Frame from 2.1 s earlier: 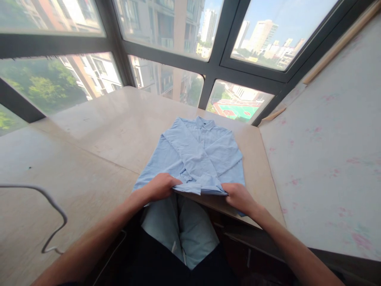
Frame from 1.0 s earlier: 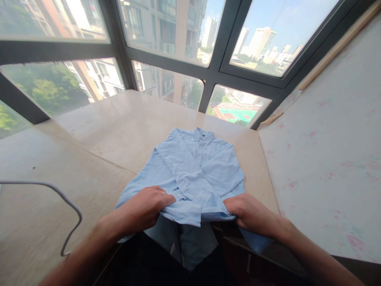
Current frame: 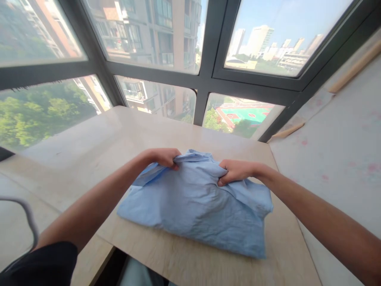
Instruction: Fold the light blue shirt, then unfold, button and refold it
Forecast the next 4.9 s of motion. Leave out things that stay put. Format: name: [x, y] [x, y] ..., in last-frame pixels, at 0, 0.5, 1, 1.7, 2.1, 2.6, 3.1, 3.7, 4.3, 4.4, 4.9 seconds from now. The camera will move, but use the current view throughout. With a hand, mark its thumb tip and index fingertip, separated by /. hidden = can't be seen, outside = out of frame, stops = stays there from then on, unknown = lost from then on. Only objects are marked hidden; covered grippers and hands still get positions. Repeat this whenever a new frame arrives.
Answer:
light blue shirt: [195, 202] [194, 183] [194, 180] [194, 185] [192, 187] [193, 187] [190, 186] [189, 192] [187, 203] [186, 208] [182, 228]
left hand: [175, 170]/[176, 169] [184, 161]/[186, 160] [188, 157]/[190, 155] [168, 144]/[164, 143] [163, 147]/[155, 145] [174, 147]/[175, 147] [158, 141]/[160, 144] [140, 185]/[135, 182] [127, 204]/[129, 196] [123, 210]/[126, 201] [106, 235]/[112, 231]
right hand: [220, 188]/[221, 185] [215, 169]/[215, 169] [213, 159]/[208, 155] [223, 148]/[223, 147] [226, 148]/[226, 148] [211, 147]/[216, 153] [222, 149]/[223, 155] [250, 203]/[251, 199] [254, 234]/[256, 239] [258, 243]/[259, 249] [265, 282]/outside

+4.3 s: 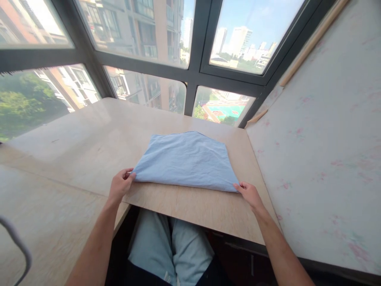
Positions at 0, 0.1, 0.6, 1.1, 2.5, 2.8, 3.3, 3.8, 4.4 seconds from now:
light blue shirt: [186, 162] [186, 165] [184, 178] stops
left hand: [136, 174]/[135, 170] [133, 178]/[133, 174] [121, 196]/[125, 195] [135, 180]/[132, 182] [150, 147]/[145, 149] [155, 140]/[152, 134] [188, 154]/[189, 146] [173, 154]/[171, 146] [159, 152]/[159, 149]
right hand: [233, 184]/[235, 189] [235, 189]/[237, 194] [239, 207]/[249, 213] [232, 186]/[233, 186] [222, 153]/[225, 153] [222, 148]/[222, 144] [192, 155]/[193, 146] [204, 157]/[207, 150] [213, 160]/[214, 152]

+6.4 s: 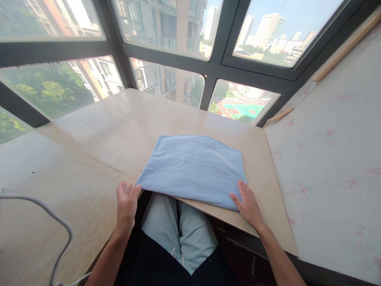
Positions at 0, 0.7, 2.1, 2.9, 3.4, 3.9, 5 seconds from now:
light blue shirt: [195, 169] [192, 170] [203, 169] [207, 176] [219, 165] [229, 165] [226, 171]
left hand: [138, 184]/[127, 179] [146, 184]/[143, 181] [186, 165]/[188, 156] [188, 180]/[185, 160] [189, 171]/[195, 152] [229, 193]/[242, 179] [238, 208]/[241, 201]
right hand: [232, 194]/[237, 181] [233, 195]/[237, 183] [213, 171]/[217, 162] [180, 138]/[184, 136] [205, 129]/[209, 126] [235, 145]/[237, 143] [235, 160]/[236, 159]

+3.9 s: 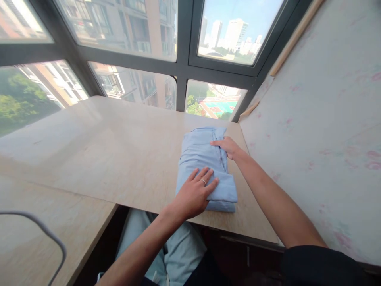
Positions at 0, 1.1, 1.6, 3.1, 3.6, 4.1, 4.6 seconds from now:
light blue shirt: [205, 167] [205, 173] [205, 172] [206, 177] stops
left hand: [206, 197]/[218, 180] [219, 210]/[222, 201] [218, 213]/[222, 202] [183, 204]/[184, 200] [182, 202]/[184, 206] [179, 212]/[182, 213] [187, 213]/[185, 205]
right hand: [209, 145]/[211, 143] [214, 159]/[215, 158] [221, 153]/[224, 146] [189, 140]/[193, 139] [191, 138]/[193, 140] [193, 139]/[195, 141] [201, 136]/[205, 143]

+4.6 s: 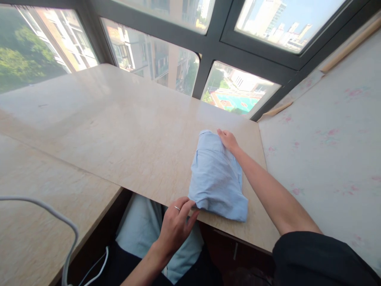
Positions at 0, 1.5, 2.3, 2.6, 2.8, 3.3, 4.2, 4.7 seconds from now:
left hand: [195, 211]/[196, 203] [200, 157]/[199, 158] [213, 143]/[204, 149] [218, 143]/[213, 146] [213, 147]/[206, 144] [213, 142]/[203, 143] [197, 199]/[196, 181] [185, 195]/[195, 179]
right hand: [218, 130]/[221, 138] [228, 156]/[234, 162] [238, 154]/[238, 161] [235, 159]/[234, 162] [242, 159]/[240, 161] [243, 172]/[242, 175] [246, 204]/[243, 208] [251, 208]/[250, 214]

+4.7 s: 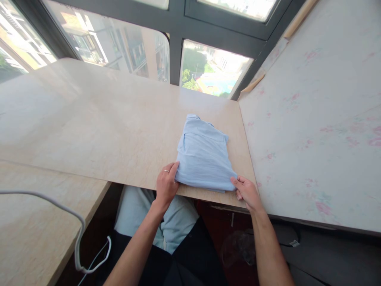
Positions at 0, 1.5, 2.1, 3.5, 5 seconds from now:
light blue shirt: [205, 156] [203, 160] [203, 160] [202, 158] [221, 163]
left hand: [172, 178]/[179, 162] [196, 155]/[195, 142] [193, 166]/[194, 152] [206, 181]/[206, 164] [206, 161]/[200, 155]
right hand: [231, 178]/[232, 184] [206, 141]/[207, 134] [191, 128]/[193, 120] [219, 131]/[219, 136] [227, 177]/[230, 163]

